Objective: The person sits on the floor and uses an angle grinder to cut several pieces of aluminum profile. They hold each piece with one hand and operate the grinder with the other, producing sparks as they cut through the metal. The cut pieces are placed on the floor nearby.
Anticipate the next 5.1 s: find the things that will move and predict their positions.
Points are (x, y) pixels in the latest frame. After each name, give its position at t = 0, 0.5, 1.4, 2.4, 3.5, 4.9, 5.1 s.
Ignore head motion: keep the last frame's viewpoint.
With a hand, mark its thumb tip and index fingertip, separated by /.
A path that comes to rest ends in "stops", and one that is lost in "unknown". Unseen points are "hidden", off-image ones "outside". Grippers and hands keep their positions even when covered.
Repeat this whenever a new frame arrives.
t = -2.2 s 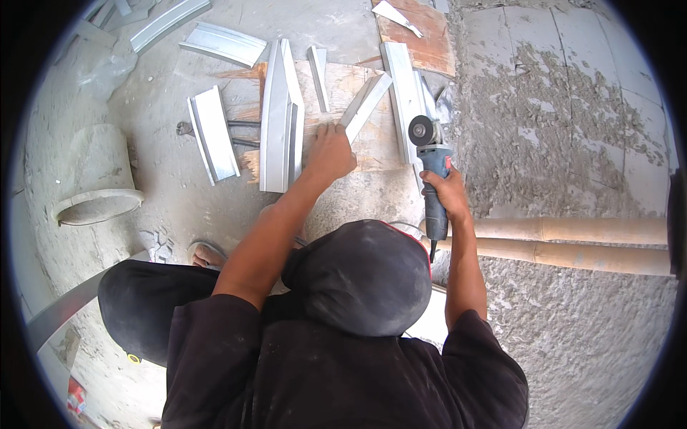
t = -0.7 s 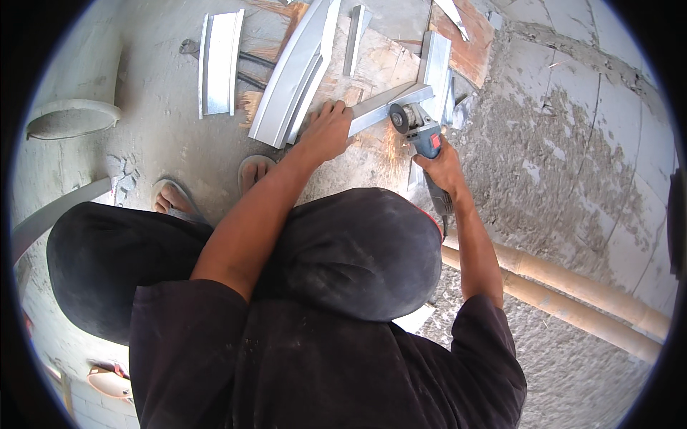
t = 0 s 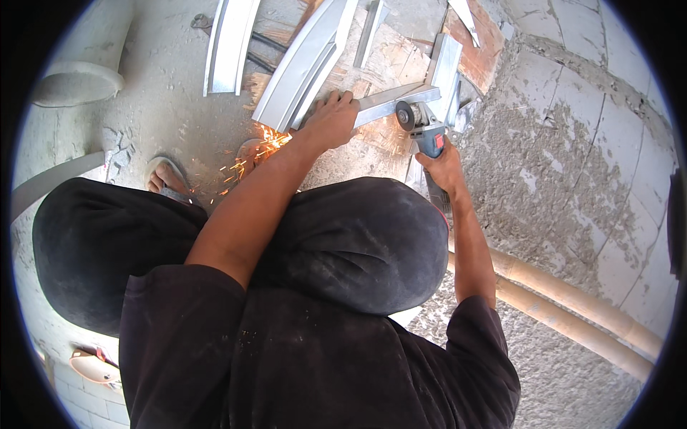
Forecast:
blue angle grinder: (430, 143) (431, 142) (430, 135) (442, 162) (451, 216) (433, 201) (429, 210)
tapered aluminum profile: (376, 106) (376, 106) (372, 108) (384, 95) (269, 6) stops
long aluminum channel profile: (443, 75) (443, 75) (443, 75) (443, 75) (443, 75) (410, 140) (401, 149)
right hand: (419, 154)/(430, 139) (419, 153)/(430, 139) (420, 146)/(433, 131) (431, 159)/(435, 157) (448, 207)/(445, 210) (425, 197)/(431, 190) (423, 206)/(429, 200)

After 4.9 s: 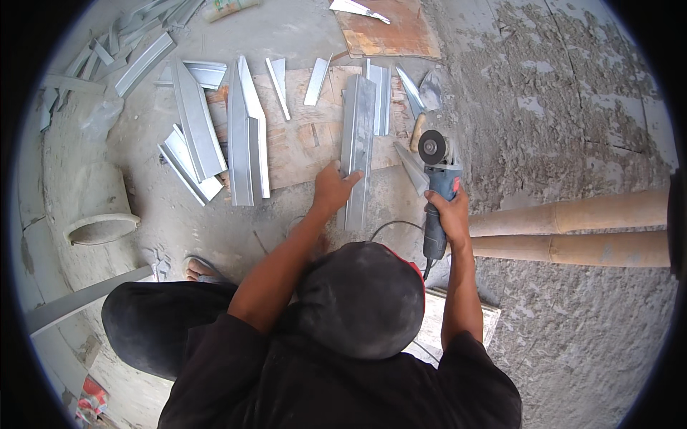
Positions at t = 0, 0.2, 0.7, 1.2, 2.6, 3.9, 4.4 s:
blue angle grinder: (439, 193) (443, 204) (447, 220) (457, 214) (456, 213) (393, 153) (392, 162)
long aluminum channel profile: (356, 150) (349, 164) (369, 166) (340, 174) (343, 173) (327, 166) (327, 167)
left hand: (360, 173)/(344, 172) (348, 184)/(336, 185) (363, 181)/(356, 179) (353, 193)/(343, 195) (351, 185)/(337, 189) (327, 160)/(309, 158) (328, 160)/(312, 161)
right hand: (426, 193)/(433, 183) (432, 204)/(439, 194) (432, 223)/(438, 214) (446, 217)/(453, 211) (442, 222)/(450, 211) (385, 167)/(392, 148) (387, 178)/(395, 157)

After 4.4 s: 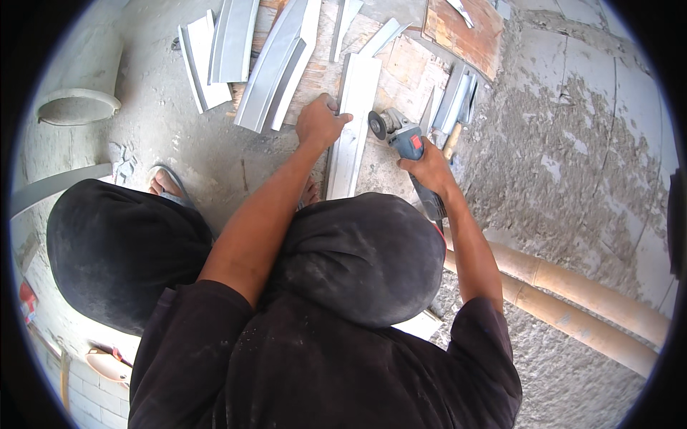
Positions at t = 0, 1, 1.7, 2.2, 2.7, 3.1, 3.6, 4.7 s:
blue angle grinder: (411, 150) (410, 148) (409, 146) (408, 142) (409, 136) (407, 134) (406, 131) (407, 124)
right hand: (401, 163)/(414, 146) (400, 161)/(413, 146) (398, 160)/(411, 145) (398, 157)/(410, 144) (397, 150)/(410, 136) (393, 147)/(408, 132) (394, 143)/(408, 131) (394, 132)/(406, 121)

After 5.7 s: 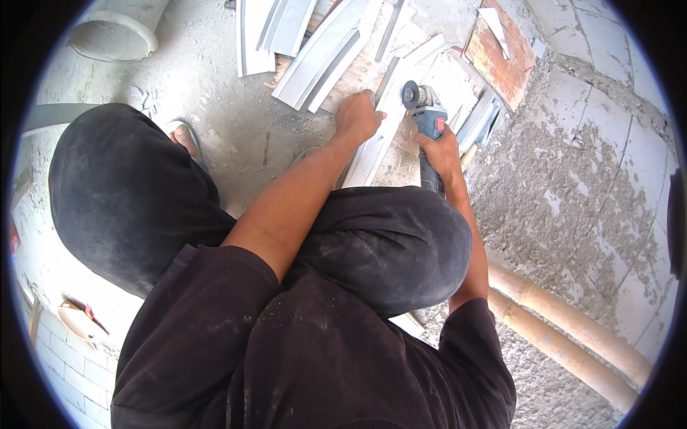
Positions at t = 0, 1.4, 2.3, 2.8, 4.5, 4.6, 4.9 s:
blue angle grinder: (430, 131) (435, 120) (436, 111) (436, 111) (457, 206) (454, 204) (441, 153)
left hand: (384, 116)/(369, 105) (386, 116)/(372, 104) (386, 115)/(373, 105) (387, 116)/(373, 106) (372, 152)/(356, 141) (371, 152)/(356, 142) (373, 141)/(358, 137)
right hand: (417, 137)/(432, 128) (421, 121)/(436, 117) (422, 113)/(438, 109) (421, 113)/(438, 108) (443, 204)/(446, 203) (440, 204)/(446, 201) (429, 155)/(437, 145)

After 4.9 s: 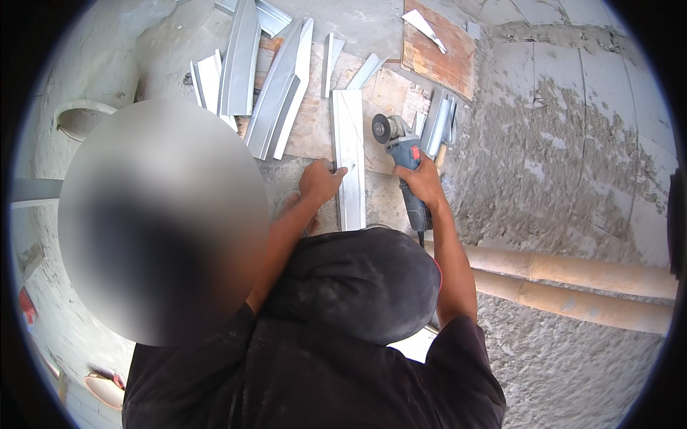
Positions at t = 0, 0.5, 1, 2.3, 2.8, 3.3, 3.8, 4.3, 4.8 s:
blue angle grinder: (408, 163) (393, 142) (393, 137) (447, 206) (431, 203) (428, 189) (423, 183) (418, 175) (416, 171)
long aluminum channel profile: (350, 159) (352, 157) (352, 155) (354, 98) (363, 131) (364, 140) (368, 132) stops
left hand: (345, 172)/(331, 173) (347, 175)/(332, 175) (348, 174)/(334, 177) (359, 148)/(344, 102) (332, 152)/(334, 128) (339, 166)/(339, 137) (347, 151)/(342, 133) (346, 150)/(339, 135) (345, 151)/(338, 138)
right hand: (396, 169)/(403, 158) (383, 150)/(395, 139) (384, 144)/(398, 132) (434, 208)/(436, 207) (420, 202)/(425, 196) (416, 197)/(422, 188) (412, 189)/(420, 177) (406, 181)/(415, 168) (404, 178)/(415, 165)

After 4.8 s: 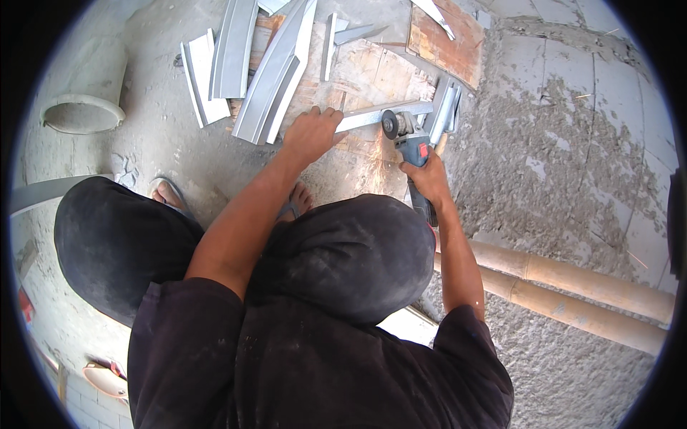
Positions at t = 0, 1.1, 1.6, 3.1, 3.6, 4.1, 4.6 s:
blue angle grinder: (415, 159) (415, 151) (420, 145) (419, 139) (412, 148) (433, 186) (421, 196)
long aluminum channel profile: (367, 118) (363, 115) (362, 112) (358, 114) (353, 110) (355, 122) (345, 85)
left hand: (343, 135)/(336, 121) (346, 131)/(336, 120) (347, 128)/(337, 117) (346, 128)/(336, 119) (345, 124)/(335, 115) (331, 151)/(336, 113) (330, 149)/(319, 99)
right hand: (404, 165)/(415, 152) (404, 162)/(418, 149) (407, 154)/(419, 141) (405, 148)/(417, 135) (402, 159)/(415, 146) (421, 187)/(421, 189) (447, 200)/(414, 188)

